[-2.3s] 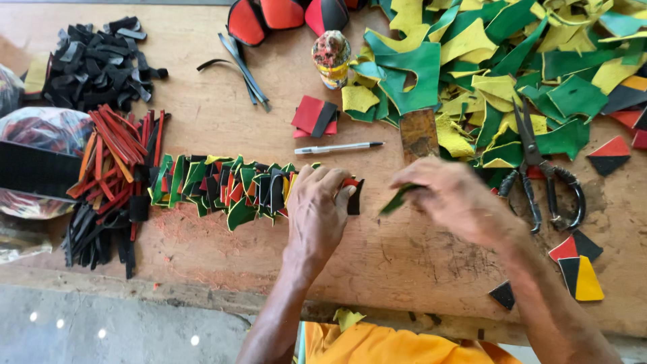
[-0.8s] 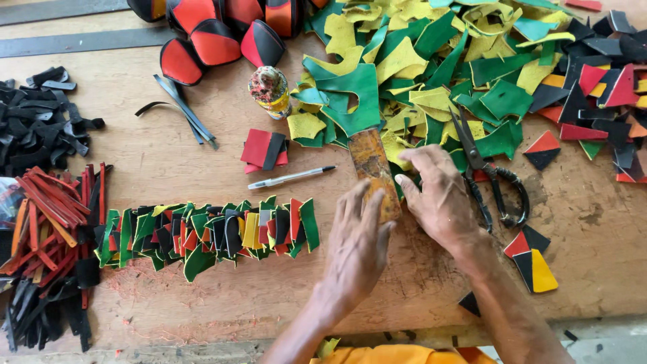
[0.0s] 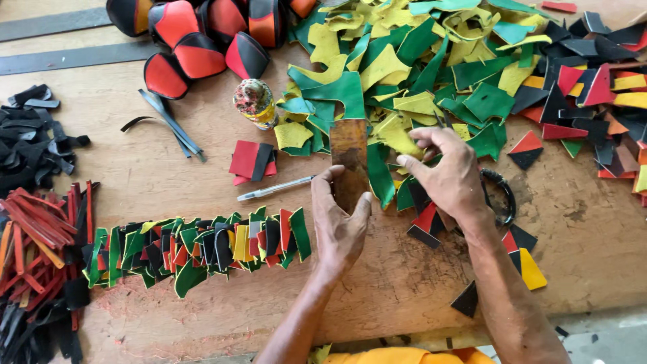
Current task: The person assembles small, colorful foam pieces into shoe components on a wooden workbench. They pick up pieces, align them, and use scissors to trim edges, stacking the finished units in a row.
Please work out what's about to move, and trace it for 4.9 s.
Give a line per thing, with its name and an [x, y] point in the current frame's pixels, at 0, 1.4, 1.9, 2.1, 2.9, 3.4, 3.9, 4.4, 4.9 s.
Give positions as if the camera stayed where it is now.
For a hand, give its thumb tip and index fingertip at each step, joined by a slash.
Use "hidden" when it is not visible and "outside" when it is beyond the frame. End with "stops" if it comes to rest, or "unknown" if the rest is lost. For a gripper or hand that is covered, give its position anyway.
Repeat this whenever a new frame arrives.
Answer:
rusty brown rectangular template: [350, 162] [368, 167] [376, 172] stops
long green scrap with yellow back: [380, 174] [413, 139] [378, 162] [356, 171] [376, 178] [382, 189] [386, 202] [390, 211] [407, 159]
angular yellow scrap: [397, 134] hidden [412, 130] stops
left hand: [366, 196]/[338, 170] [367, 196]/[359, 170] [370, 198]/[352, 191] [362, 190]/[354, 179] [376, 201]/[370, 173] [378, 196]/[374, 178] [359, 187]/[367, 188] [374, 196]/[374, 198] [358, 191]/[345, 170]
right hand: [400, 161]/[414, 134] [418, 155]/[429, 146] [389, 184]/[393, 162] [375, 207]/[379, 178] [398, 180]/[404, 150] [395, 192]/[385, 182] [408, 208]/[400, 202] [404, 212]/[397, 208] [434, 152]/[440, 125]

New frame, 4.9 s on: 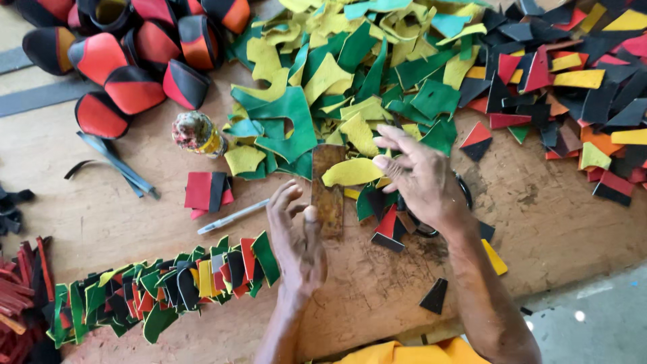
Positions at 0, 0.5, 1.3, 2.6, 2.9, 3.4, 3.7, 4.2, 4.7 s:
rusty brown rectangular template: [328, 190] [328, 190] [321, 183] [333, 211] [333, 215] [330, 210] [338, 216] stops
long green scrap with yellow back: [353, 172] [367, 179] stops
red and black two-tone piece: [390, 223] [390, 223] [388, 223] [335, 204] [334, 205] [327, 207] [345, 211] [333, 213] [337, 213]
left hand: [310, 210]/[295, 189] [398, 248]/[399, 229] [317, 202]/[302, 198] [315, 211]/[326, 198] [328, 218]/[326, 199] [326, 213]/[324, 194] [302, 213]/[329, 197] [327, 215]/[333, 197] [330, 219]/[332, 199]
right hand: [379, 161]/[383, 131] [418, 220]/[428, 189] [403, 224]/[409, 213] [347, 199]/[344, 183] [346, 198]/[342, 187] [339, 220]/[342, 200] [342, 199]/[333, 188] [325, 200]/[325, 181] [343, 198]/[345, 177]

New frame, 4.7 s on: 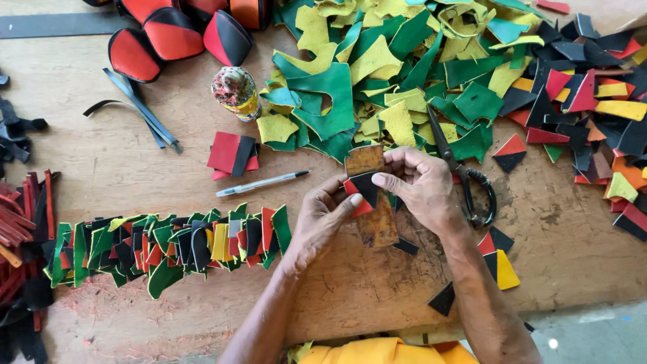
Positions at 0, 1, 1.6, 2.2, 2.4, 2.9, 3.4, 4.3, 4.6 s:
rusty brown rectangular template: [372, 196] [372, 199] [374, 199] [351, 181] [343, 177] stops
red and black two-tone piece: [362, 193] [360, 193] [365, 192] [341, 173] [333, 169] stops
angular yellow scrap: [397, 123] [397, 123] [397, 123] [397, 123] [397, 123] [384, 115] [390, 108] [408, 86] [408, 86]
left hand: [358, 197]/[361, 179] [356, 196]/[362, 178] [364, 198]/[374, 191] [348, 184]/[350, 170] [341, 180]/[341, 167] stops
right hand: [376, 178]/[380, 158] [377, 172]/[380, 165] [377, 179]/[381, 168] [407, 191]/[411, 152] [394, 199]/[400, 165] [385, 133]/[374, 113] [400, 87]/[393, 84] [426, 178]/[425, 167] [430, 182]/[433, 168]

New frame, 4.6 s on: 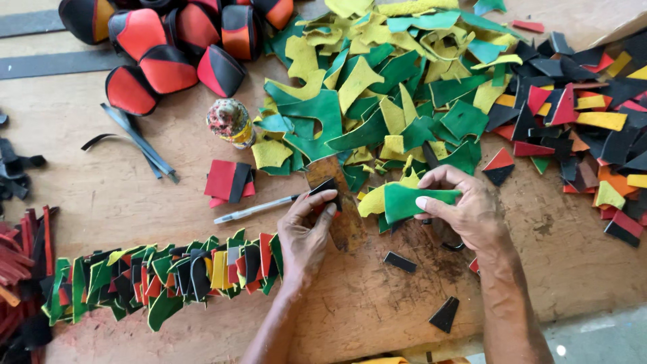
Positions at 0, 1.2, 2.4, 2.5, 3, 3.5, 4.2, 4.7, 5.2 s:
rusty brown rectangular template: [336, 204] [330, 200] [345, 208] [346, 208] [351, 214] stops
red and black two-tone piece: [326, 197] [318, 194] [332, 201] [334, 201] [338, 204] [336, 203] [336, 207] stops
green triangular piece: [414, 202] [383, 198] [380, 203] [379, 205] [357, 201] [356, 198] stops
left hand: [334, 207]/[333, 193] [326, 204]/[325, 192] [340, 209]/[338, 195] [341, 211]/[339, 198] [346, 214]/[344, 201] [345, 214]/[342, 199] [345, 211]/[331, 182] [350, 208]/[337, 183] [349, 209]/[338, 184]
right hand: [418, 201]/[420, 187] [420, 185]/[402, 159] [380, 192]/[375, 171] [382, 195]/[375, 174] [369, 186]/[365, 169] [361, 200]/[363, 181] [361, 192]/[365, 180] [368, 185]/[364, 177] [363, 194]/[364, 179]

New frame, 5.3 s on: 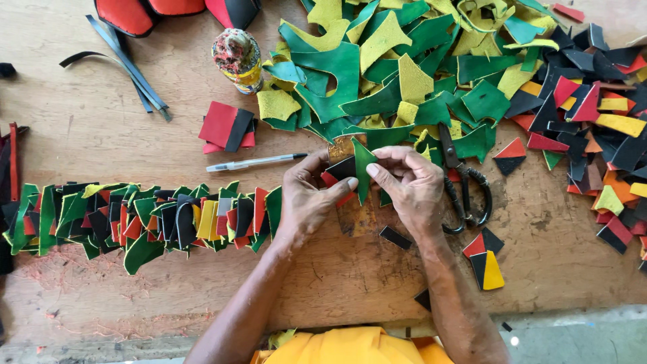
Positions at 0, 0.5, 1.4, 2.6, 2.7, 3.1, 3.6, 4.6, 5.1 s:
green triangular piece: [363, 168] [365, 178] [359, 165] [358, 174] [358, 174] [359, 179] [366, 189] [365, 187] [372, 187]
left hand: [356, 181]/[349, 152] [357, 183]/[353, 155] [350, 176]/[344, 149] [348, 179]/[342, 154] [348, 178]/[343, 155] [349, 180]/[344, 156] [356, 183]/[331, 159] [355, 182]/[323, 178] [364, 183]/[333, 179]
right hand: [371, 167]/[376, 153] [372, 176]/[376, 162] [386, 169]/[386, 167] [367, 183]/[367, 163] [367, 183]/[368, 164] [365, 187]/[367, 167] [381, 173]/[375, 166] [375, 177]/[372, 170] [372, 179]/[378, 159]

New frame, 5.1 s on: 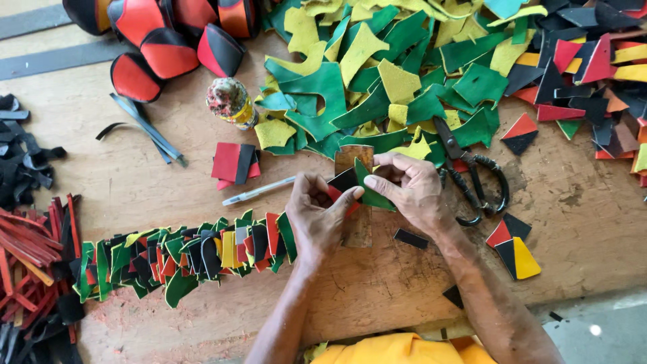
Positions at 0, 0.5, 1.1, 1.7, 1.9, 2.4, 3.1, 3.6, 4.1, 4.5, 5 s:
left hand: [360, 187]/[330, 189] [347, 191]/[338, 168] [350, 195]/[341, 174] [338, 187]/[335, 174] [338, 184]/[332, 174] [349, 190]/[332, 168] [347, 188]/[335, 172] [350, 190]/[339, 172] [348, 190]/[338, 171] [350, 191]/[341, 176] [352, 195]/[340, 182]
right hand: [369, 181]/[372, 160] [372, 177]/[376, 170] [375, 187]/[371, 166] [376, 189]/[375, 175] [375, 189]/[373, 175] [368, 185]/[369, 171] [366, 182]/[370, 169] [369, 180]/[373, 166] [367, 185]/[369, 170] stops

